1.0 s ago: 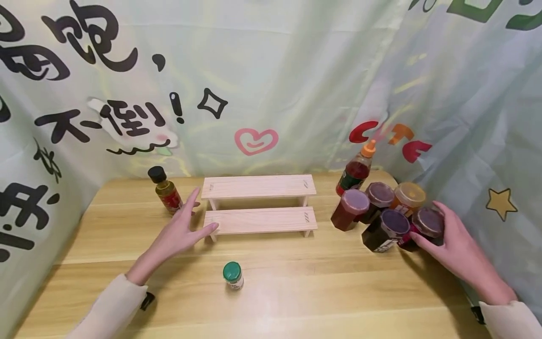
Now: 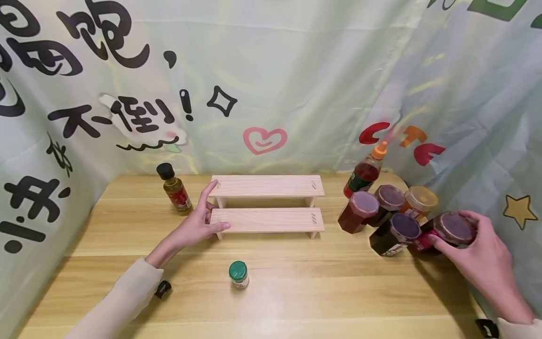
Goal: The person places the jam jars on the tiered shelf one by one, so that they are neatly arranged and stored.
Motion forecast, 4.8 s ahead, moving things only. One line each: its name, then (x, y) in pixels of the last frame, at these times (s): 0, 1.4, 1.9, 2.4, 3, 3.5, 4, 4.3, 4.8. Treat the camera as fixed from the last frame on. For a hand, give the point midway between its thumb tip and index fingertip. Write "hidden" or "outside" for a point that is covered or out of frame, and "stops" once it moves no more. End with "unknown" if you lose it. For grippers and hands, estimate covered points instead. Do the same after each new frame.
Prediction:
dark jam jar with pink label: (443, 234) (397, 182) (338, 179) (299, 172) (263, 172) (247, 170) stops
right hand: (456, 227) (406, 173) (346, 171) (305, 164) (266, 162) (252, 161) (255, 159) (267, 159) (310, 165)

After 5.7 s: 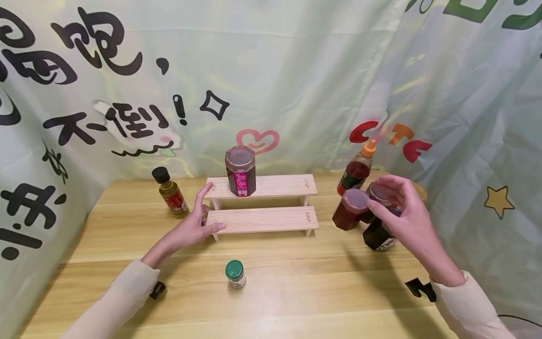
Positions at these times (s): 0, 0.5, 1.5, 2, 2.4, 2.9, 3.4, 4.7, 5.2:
dark purple jam jar with white label: (382, 233) (382, 233) (385, 230) (384, 231) (384, 230) (369, 216) (338, 194) (289, 169) (289, 169)
right hand: (380, 191) (404, 213) (396, 225) (394, 227) (395, 225) (380, 211) (348, 187) (295, 162) (309, 168)

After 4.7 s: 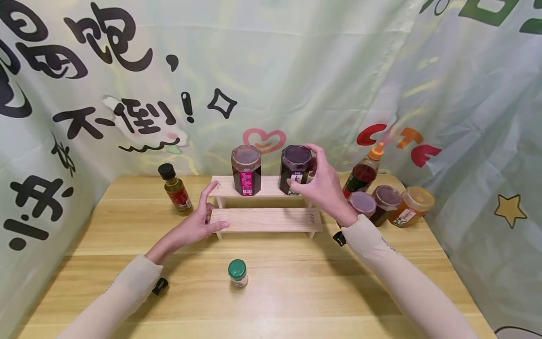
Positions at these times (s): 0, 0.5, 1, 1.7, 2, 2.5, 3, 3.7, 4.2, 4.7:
orange jam jar: (411, 206) (411, 206) (411, 206) (411, 206) (414, 207) (413, 215) (406, 228) (339, 221) (292, 213) (251, 211)
right hand: (301, 163) (316, 169) (375, 178) (425, 189) (423, 198) (423, 207) (416, 219) (346, 216) (299, 209) (254, 207)

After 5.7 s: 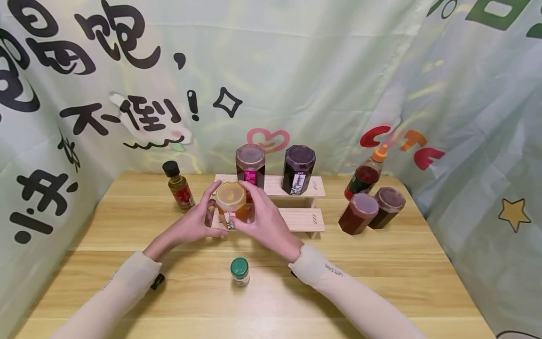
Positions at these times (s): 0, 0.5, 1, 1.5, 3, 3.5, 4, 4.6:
dark red-brown jam jar with pink label: (386, 207) (386, 207) (386, 207) (386, 207) (388, 209) (402, 209) (403, 212) (369, 213)
right hand: (239, 201) (256, 207) (306, 210) (367, 199) (398, 204) (415, 203) (417, 206) (382, 208)

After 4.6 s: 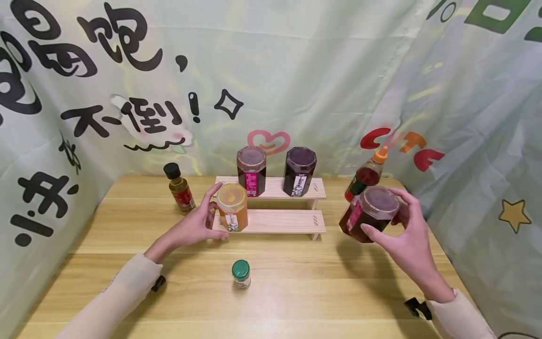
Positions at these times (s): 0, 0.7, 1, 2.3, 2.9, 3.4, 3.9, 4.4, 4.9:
dark red-brown jam jar with pink label: (370, 214) (317, 209) (294, 211) (275, 207) stops
right hand: (383, 209) (326, 205) (301, 208) (285, 205) (322, 202) (366, 200) (373, 206) (369, 208) (375, 213)

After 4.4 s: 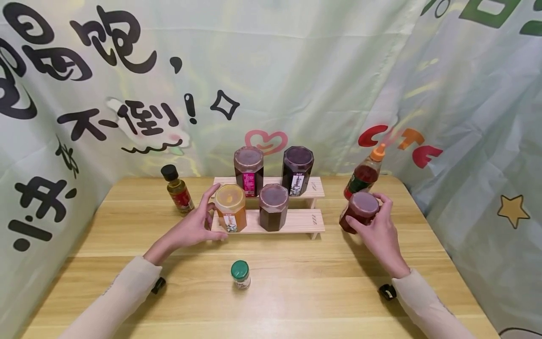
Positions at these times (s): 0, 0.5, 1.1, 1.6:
red jam jar: (359, 213) (362, 217) (353, 219) (329, 214)
right hand: (368, 206) (373, 211) (363, 216) (339, 212)

